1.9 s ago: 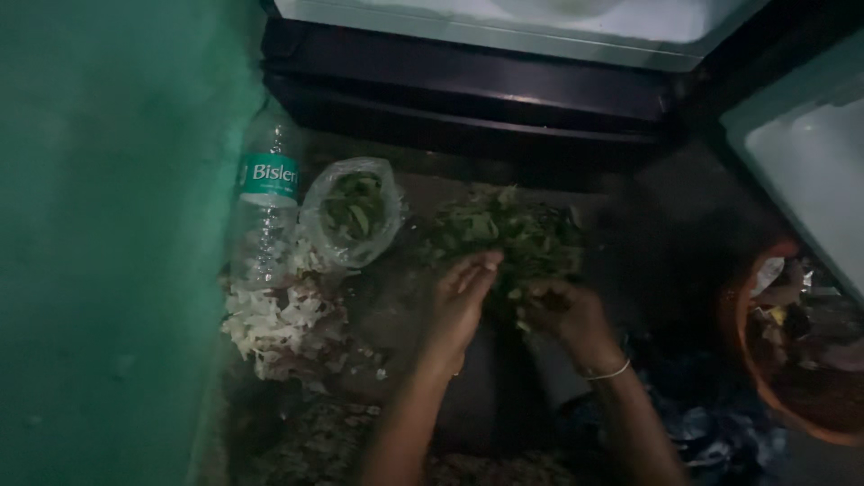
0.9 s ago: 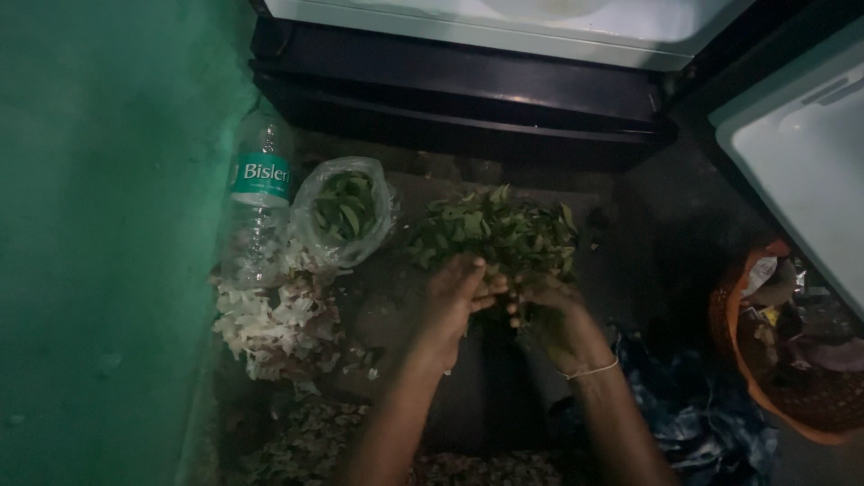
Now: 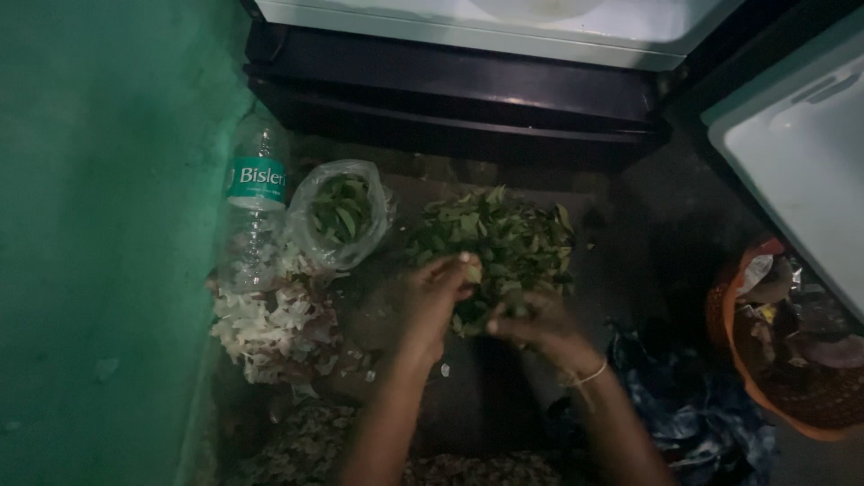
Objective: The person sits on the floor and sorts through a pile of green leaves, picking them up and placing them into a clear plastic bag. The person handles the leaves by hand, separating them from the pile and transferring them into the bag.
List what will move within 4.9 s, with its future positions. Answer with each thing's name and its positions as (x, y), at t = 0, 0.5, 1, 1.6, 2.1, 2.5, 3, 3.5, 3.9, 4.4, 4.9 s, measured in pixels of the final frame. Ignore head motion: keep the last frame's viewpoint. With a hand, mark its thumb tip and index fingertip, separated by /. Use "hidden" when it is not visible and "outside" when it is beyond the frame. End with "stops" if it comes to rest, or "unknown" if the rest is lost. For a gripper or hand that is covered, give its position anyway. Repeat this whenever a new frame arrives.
left hand: (465, 258)/(474, 264) (480, 276)/(501, 274) (486, 287)/(512, 286) (467, 269)/(506, 271) (472, 269)/(508, 272) (479, 275)/(510, 277) (443, 254)/(466, 260) (294, 218)/(312, 191) (464, 284)/(461, 266) (463, 319)/(466, 309) (490, 284)/(507, 281)
right hand: (491, 323)/(497, 317) (574, 263)/(525, 269) (595, 276)/(520, 292) (556, 278)/(547, 274) (515, 299)/(509, 289) (518, 295)/(514, 286) (534, 283)/(521, 284) (527, 301)/(525, 281) (512, 319)/(514, 293) (505, 327)/(497, 288) (507, 305)/(508, 289)

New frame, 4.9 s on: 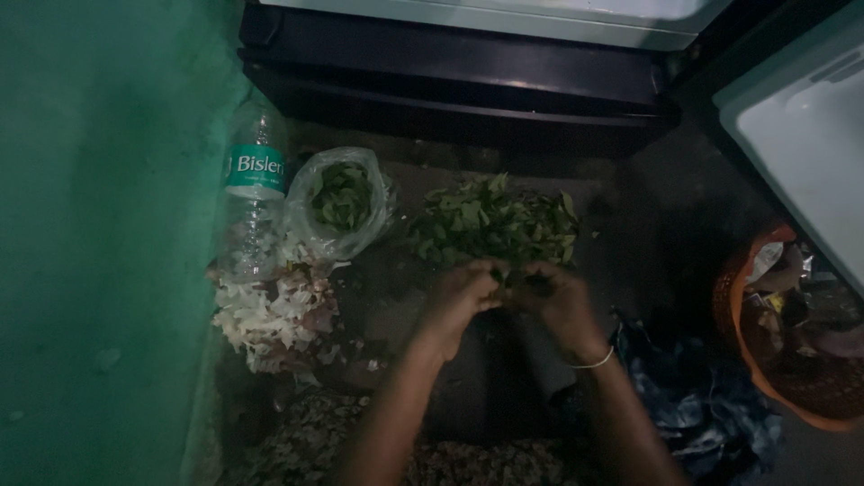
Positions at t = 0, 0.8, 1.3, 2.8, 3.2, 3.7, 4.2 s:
left hand: (494, 275)/(512, 272) (467, 251)/(508, 259) (454, 241)/(476, 248) (303, 225)/(307, 191) (320, 255)/(292, 201) (312, 270)/(263, 213) (331, 276)/(285, 222)
right hand: (511, 295)/(512, 279) (527, 282)/(526, 265) (523, 282)/(519, 262) (396, 172)/(394, 165) (457, 363)/(452, 333) (456, 284)/(451, 247) (322, 353)/(320, 336)

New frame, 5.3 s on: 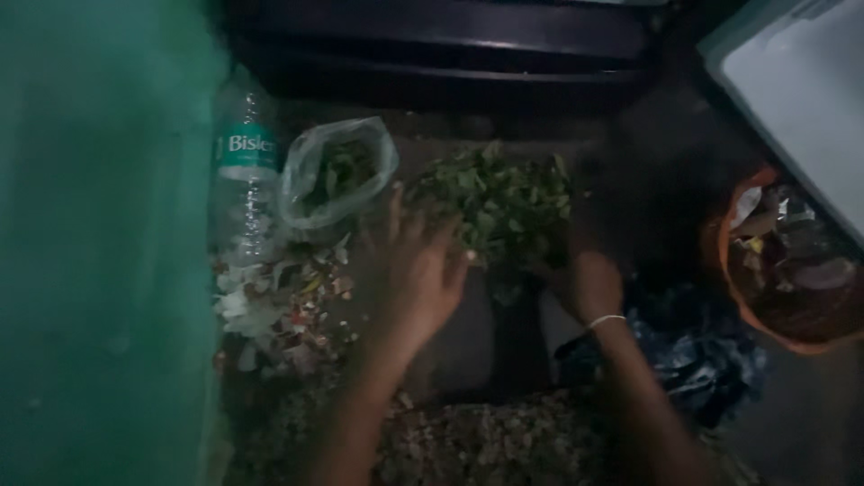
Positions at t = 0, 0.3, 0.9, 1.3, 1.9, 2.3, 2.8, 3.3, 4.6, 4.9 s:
left hand: (470, 252)/(454, 214) (463, 238)/(457, 218) (473, 223)/(476, 223) (459, 221)/(497, 215) (404, 188)/(424, 192) (383, 194)/(409, 228) (448, 204)/(455, 229) (477, 225)/(484, 233) (374, 193)/(401, 218) (374, 191)/(407, 216)
right hand: (536, 265)/(569, 220) (493, 262)/(522, 216) (515, 249)/(514, 226) (560, 232)/(559, 214) (524, 273)/(529, 269) (504, 267)/(484, 235) (532, 235)/(528, 227) (504, 270)/(495, 240) (521, 303)/(527, 303) (504, 270)/(507, 236)

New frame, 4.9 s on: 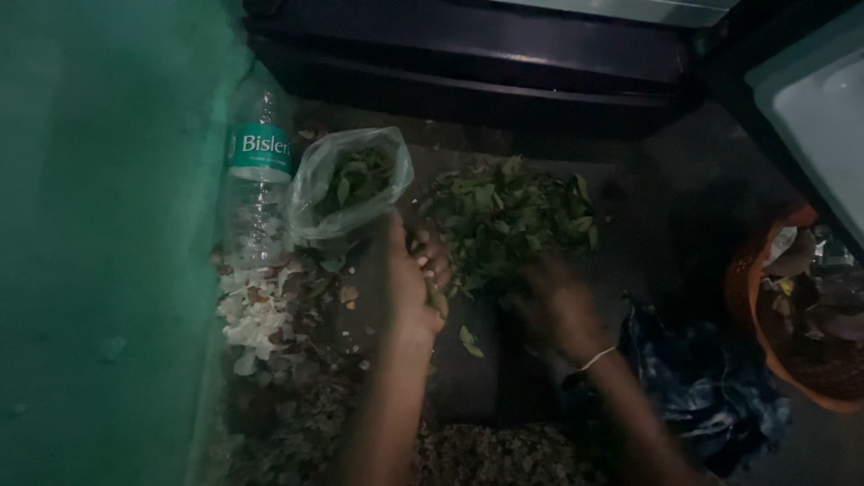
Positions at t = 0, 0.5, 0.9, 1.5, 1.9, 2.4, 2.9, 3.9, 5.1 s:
left hand: (388, 215)/(421, 242) (395, 216)/(427, 244) (490, 248)/(495, 264) (489, 254)/(498, 263) (456, 218)/(468, 239) (375, 155)/(373, 147) (503, 406)/(466, 316) (498, 248)/(477, 251) (500, 299)/(452, 237)
right hand: (518, 300)/(523, 265) (555, 288)/(542, 268) (556, 282)/(551, 269) (501, 315)/(493, 291) (552, 288)/(564, 245) (689, 258)/(692, 247) (766, 260)/(766, 251) (731, 259)/(724, 249) (713, 253)/(710, 241)

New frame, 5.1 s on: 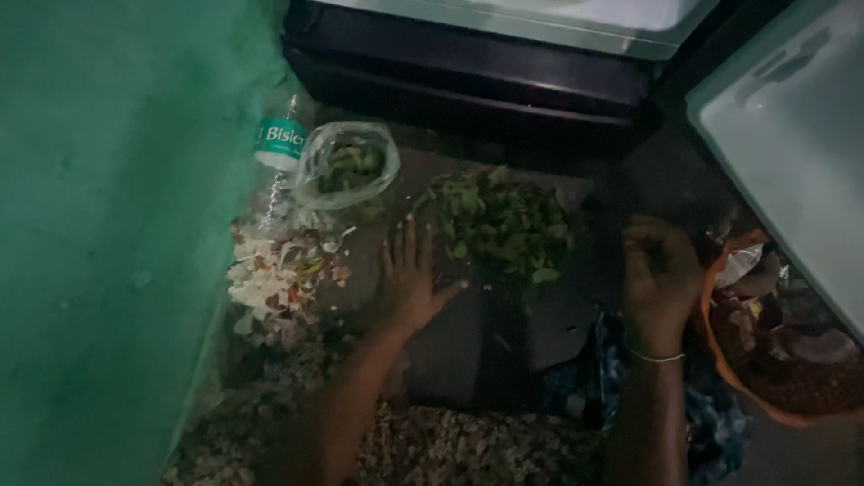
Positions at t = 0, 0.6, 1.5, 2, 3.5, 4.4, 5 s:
pile of green leaves: (499, 223) (521, 241) (520, 249) (520, 249) (520, 249) (506, 256) (502, 275)
left hand: (464, 282)/(424, 222) (497, 274)/(507, 239) (517, 169)/(515, 172) (467, 205)/(470, 206) (382, 263)/(373, 262) (544, 234)/(533, 170) (489, 267)/(501, 242)
right hand: (638, 242)/(636, 232) (624, 244)/(624, 231) (598, 262)/(603, 259) (590, 262)/(594, 256) (593, 264)/(594, 254) (595, 256)/(609, 242) (517, 278)/(516, 251)

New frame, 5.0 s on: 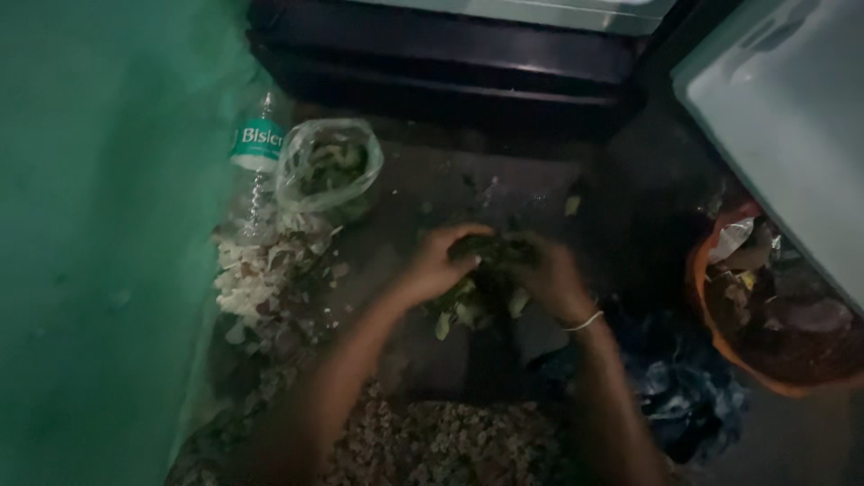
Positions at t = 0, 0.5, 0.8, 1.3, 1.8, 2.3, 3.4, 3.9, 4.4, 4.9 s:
pile of green leaves: (489, 267) (450, 259) stops
left hand: (478, 259)/(489, 233) (409, 229)/(415, 214) (418, 227)/(428, 214) (430, 251)/(435, 238) (445, 253)/(446, 242) (418, 279)/(423, 277) (454, 251)/(465, 244) (385, 207)/(389, 193) (366, 205)/(377, 195) (459, 263)/(456, 252)
right hand: (507, 268)/(504, 241) (507, 267)/(503, 250) (462, 272)/(452, 249) (484, 255)/(483, 235) (494, 246)/(492, 239) (511, 233)/(502, 230) (457, 252)/(449, 263) (348, 321)/(351, 291) (433, 305)/(435, 289) (464, 278)/(461, 273)

